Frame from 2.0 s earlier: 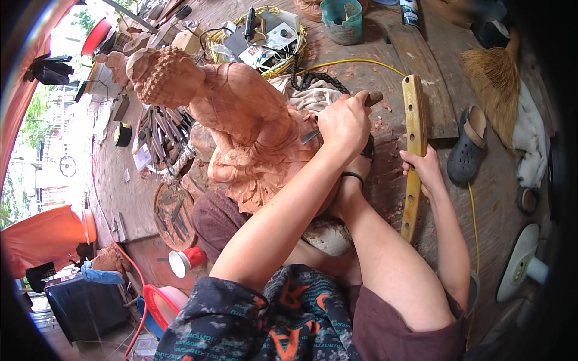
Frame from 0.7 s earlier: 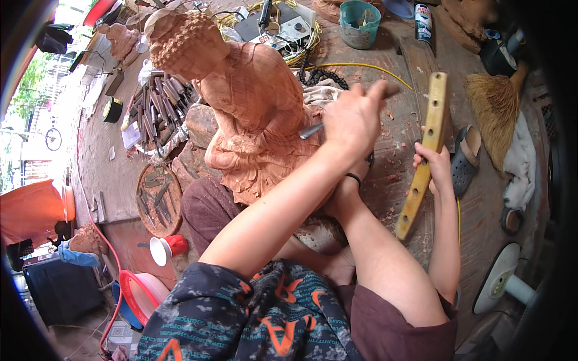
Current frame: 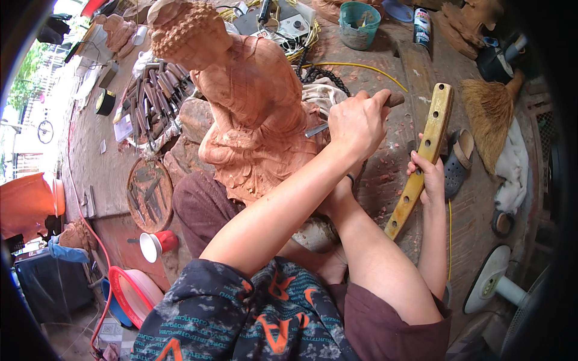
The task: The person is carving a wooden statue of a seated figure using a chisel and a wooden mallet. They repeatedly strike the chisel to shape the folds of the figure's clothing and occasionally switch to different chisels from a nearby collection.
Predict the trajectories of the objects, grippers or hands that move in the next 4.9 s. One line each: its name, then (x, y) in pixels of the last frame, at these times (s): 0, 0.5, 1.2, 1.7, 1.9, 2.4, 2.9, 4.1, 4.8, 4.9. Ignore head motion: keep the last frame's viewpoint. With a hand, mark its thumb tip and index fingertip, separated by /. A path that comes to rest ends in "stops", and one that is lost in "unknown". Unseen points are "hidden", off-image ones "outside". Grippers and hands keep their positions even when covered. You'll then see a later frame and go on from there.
yellowish wooden mallet bar with holes: (424, 158) (416, 160) (430, 156) (429, 157) (426, 158) (435, 156) (443, 161) (444, 165) (438, 166) (429, 168)
left hand: (384, 112)/(385, 93) (380, 110)/(379, 93) (387, 103)/(387, 85) (389, 103)/(387, 87) (390, 102)/(387, 85) (392, 101)/(389, 81) (397, 99)/(392, 77) (396, 103)/(396, 82) (388, 106)/(388, 85) (385, 108)/(387, 87)
right hand: (412, 153)/(418, 136) (402, 164)/(407, 148) (418, 150)/(426, 131) (413, 160)/(421, 146) (412, 164)/(418, 149) (419, 166)/(427, 138) (426, 163)/(437, 138) (426, 167)/(437, 149) (414, 171)/(426, 155) (413, 171)/(424, 160)

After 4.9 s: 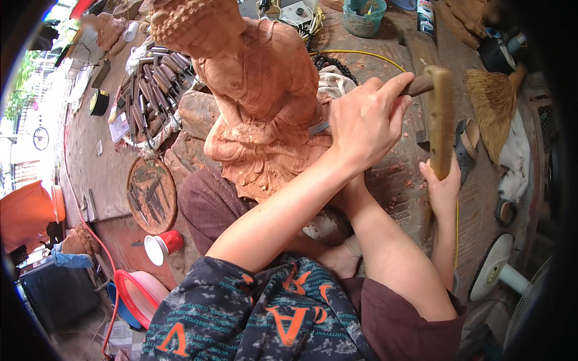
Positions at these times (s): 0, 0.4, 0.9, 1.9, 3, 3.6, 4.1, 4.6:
yellowish wooden mallet bar with holes: (440, 158) (445, 162) (440, 164) (438, 163) (425, 160) (423, 157) (435, 153) (415, 162)
left hand: (402, 99)/(403, 77) (408, 101)/(408, 78) (405, 104)/(404, 82) (407, 108)/(410, 87) (391, 103)/(391, 87) (391, 96)/(391, 77) (403, 112)/(407, 91) (395, 113)/(397, 98)
right hand: (425, 161)/(435, 150) (427, 162)/(439, 146) (423, 166)/(433, 152) (422, 160)/(430, 154) (412, 158)/(418, 142) (411, 159)/(417, 142) (421, 150)/(429, 130) (399, 168)/(405, 161)

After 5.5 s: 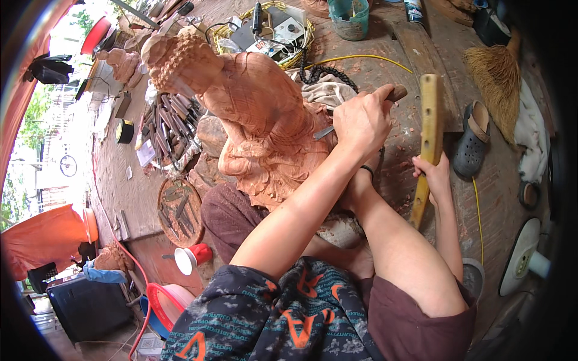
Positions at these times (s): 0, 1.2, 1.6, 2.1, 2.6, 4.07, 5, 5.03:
yellowish wooden mallet bar with holes: (430, 152) (444, 149) (439, 147) (449, 144) (459, 146) (426, 180) (430, 189) (426, 191)
chisel with brown wooden handle: (361, 113) (369, 113) (366, 109) (367, 108) (368, 109) (258, 234) (295, 243) (306, 245)
left hand: (388, 104)/(389, 88) (399, 103)/(398, 84) (394, 99)/(393, 79) (396, 97)/(395, 77) (399, 99)/(398, 77) (293, 231)/(269, 232) (329, 256)/(324, 235) (334, 258)/(331, 236)
right hand: (414, 159)/(420, 148) (429, 150)/(438, 127) (419, 158)/(427, 145) (426, 152)/(434, 131) (441, 146)/(452, 120) (395, 173)/(405, 166) (397, 181)/(407, 174) (398, 182)/(407, 175)

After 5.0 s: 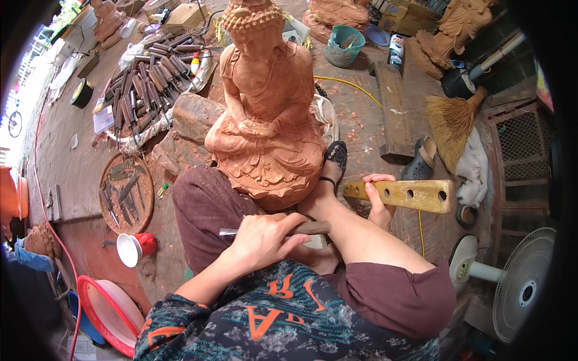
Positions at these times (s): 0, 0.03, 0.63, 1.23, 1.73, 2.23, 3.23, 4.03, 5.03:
yellowish wooden mallet bar with holes: (393, 193) (389, 194) (404, 189) (382, 180) (383, 178) (479, 180) (448, 225) (447, 214) (433, 203)
chisel with brown wooden handle: (275, 229) (287, 231) (307, 171) (138, 106) hidden hidden hidden hidden hidden
chisel with dark wooden handle: hidden hidden hidden hidden hidden (167, 100) (369, 182) (370, 174) (366, 175)
left hand: (310, 242)/(303, 223) (317, 243)/(312, 223) (316, 174)/(332, 135) (144, 98)/(142, 85) (170, 94)/(174, 92) (173, 87)/(165, 83) (399, 212)/(404, 186) (403, 194)/(399, 171) (396, 195)/(394, 175)
right hand: (365, 185)/(374, 180) (366, 186)/(375, 181) (346, 166)/(336, 159) (328, 178)/(310, 167) (326, 172)/(311, 164) (353, 194)/(349, 179) (434, 209)/(441, 206) (425, 202)/(439, 194) (415, 199)/(421, 193)

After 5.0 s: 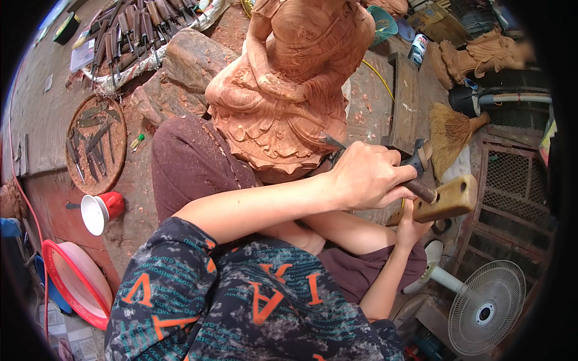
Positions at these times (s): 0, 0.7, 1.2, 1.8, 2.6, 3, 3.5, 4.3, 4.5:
yellowish wooden mallet bar with holes: (426, 207) (426, 210) (427, 229) (414, 213) (419, 242) (414, 237) (407, 225) (422, 228) (427, 234)
chisel with dark wooden handle: (379, 167) (374, 171) (374, 178) (358, 167) (363, 184) (360, 181) (348, 173) (369, 174) (369, 174)
left hand: (406, 197)/(408, 176) (399, 202)/(394, 184) (394, 212)/(391, 191) (384, 211)/(378, 189) (382, 224)/(375, 200) (378, 221)/(369, 196) (372, 211)/(363, 187) (394, 219)/(379, 188) (395, 215)/(380, 186)
right hand: (410, 198)/(417, 194) (410, 201)/(416, 199) (410, 204)/(420, 204) (396, 204)/(409, 199) (404, 209)/(413, 213) (396, 208)/(405, 212) (386, 202)/(395, 206) (406, 209)/(416, 210) (410, 209)/(420, 208)

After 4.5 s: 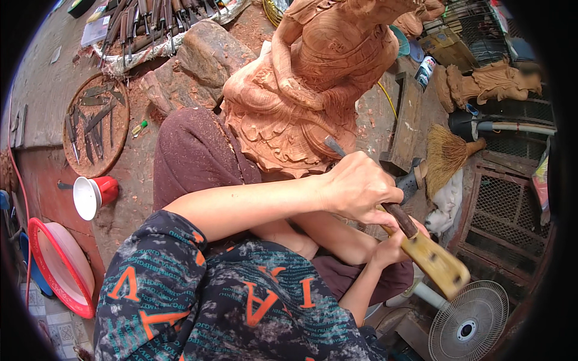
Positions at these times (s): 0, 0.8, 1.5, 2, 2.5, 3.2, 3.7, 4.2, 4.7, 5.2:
yellowish wooden mallet bar with holes: (417, 248) (415, 245) (416, 254) (408, 245) (421, 245) (427, 235) (422, 234) (425, 235) (414, 234) (415, 233)
chisel with dark wooden handle: (370, 187) (366, 188) (365, 189) (362, 183) (371, 204) (386, 182) (382, 183) (377, 192) (371, 187) (365, 196)
left hand: (391, 228)/(380, 199) (384, 232)/(376, 204) (379, 233)/(373, 203) (378, 227)/(367, 195) (395, 246)/(389, 218) (413, 219)/(401, 193) (406, 217)/(396, 194) (396, 230)/(393, 205) (390, 222)/(389, 198) (382, 231)/(390, 209)
right hand: (403, 223)/(413, 223) (401, 219)/(409, 223) (402, 220)/(407, 224) (395, 217)/(404, 222) (392, 224)/(401, 222) (410, 216)/(419, 213) (405, 217)/(414, 213) (403, 212)/(409, 216) (395, 217)/(405, 214) (395, 210)/(401, 212)

